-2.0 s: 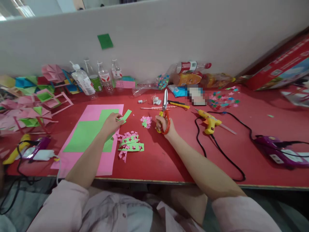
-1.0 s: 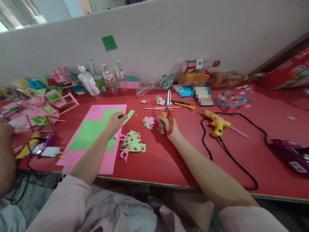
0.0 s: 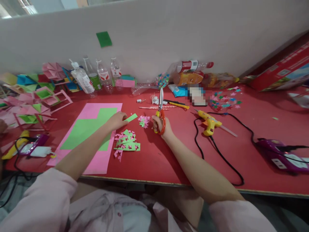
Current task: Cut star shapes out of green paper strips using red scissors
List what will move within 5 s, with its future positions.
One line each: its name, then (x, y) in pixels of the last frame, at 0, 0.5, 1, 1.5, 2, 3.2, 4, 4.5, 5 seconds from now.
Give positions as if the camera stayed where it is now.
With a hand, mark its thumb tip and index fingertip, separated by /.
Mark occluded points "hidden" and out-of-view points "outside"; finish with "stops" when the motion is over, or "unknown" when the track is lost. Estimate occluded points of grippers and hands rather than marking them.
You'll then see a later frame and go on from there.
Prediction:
red-handled scissors: (160, 112) (158, 113) (152, 115) (158, 114) (154, 116) (139, 127) stops
green paper strip: (131, 118) (131, 118) (136, 121) (138, 118) (132, 121) (109, 113) stops
left hand: (128, 122)/(125, 121) (128, 122)/(124, 121) (134, 122)/(133, 124) (129, 122)/(138, 119) (139, 126)/(139, 131) (118, 110)/(121, 114) (120, 111)/(121, 117) stops
right hand: (151, 116)/(156, 123) (148, 117)/(153, 122) (143, 119)/(150, 126) (147, 117)/(152, 126) (143, 120)/(148, 128) (132, 133)/(140, 137) (131, 130)/(139, 138) (131, 129)/(140, 138) (132, 131)/(139, 140)

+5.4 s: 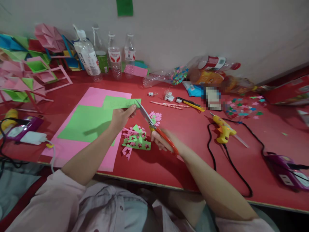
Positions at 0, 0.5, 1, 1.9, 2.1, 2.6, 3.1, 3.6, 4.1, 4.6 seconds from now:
green paper strip: (123, 104) (123, 104) (123, 103) (123, 103) (122, 103) (122, 103) (122, 103) (121, 103) (126, 112) (127, 112)

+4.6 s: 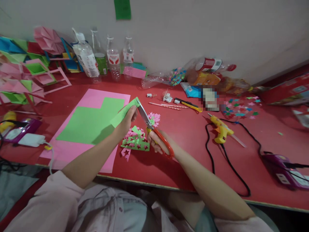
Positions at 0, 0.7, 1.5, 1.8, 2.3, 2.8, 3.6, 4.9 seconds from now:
green paper strip: (125, 113) (127, 113) (126, 113) (125, 113) (119, 99) (120, 92) (127, 89) (132, 86)
left hand: (136, 103)/(134, 117) (137, 104)/(136, 119) (137, 105)/(136, 120) (137, 104)/(136, 119) (128, 99)/(129, 110) (130, 102)/(128, 107) stops

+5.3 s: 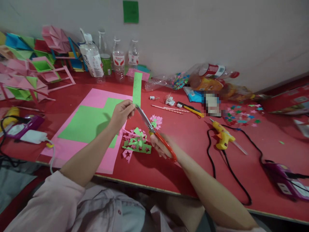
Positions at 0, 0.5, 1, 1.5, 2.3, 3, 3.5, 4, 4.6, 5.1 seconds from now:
green paper strip: (137, 90) (137, 90) (137, 91) (137, 92) (128, 95) (128, 99) (128, 98) (129, 99) (131, 93) (145, 90)

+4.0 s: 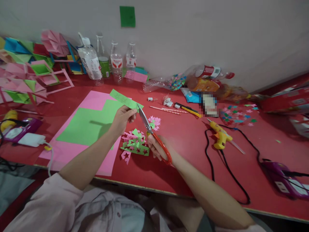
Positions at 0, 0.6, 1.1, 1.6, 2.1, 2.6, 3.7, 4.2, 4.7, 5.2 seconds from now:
green paper strip: (127, 101) (129, 95) (142, 92) (146, 100) (146, 101) (147, 102) (147, 102) (147, 99) stops

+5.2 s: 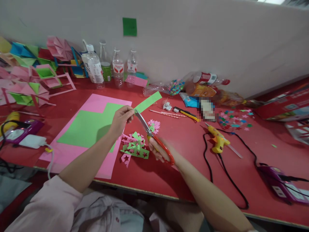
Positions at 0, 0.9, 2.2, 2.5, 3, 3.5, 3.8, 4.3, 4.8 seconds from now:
green paper strip: (147, 102) (140, 97) (144, 96) (146, 113) (145, 119) (145, 121) stops

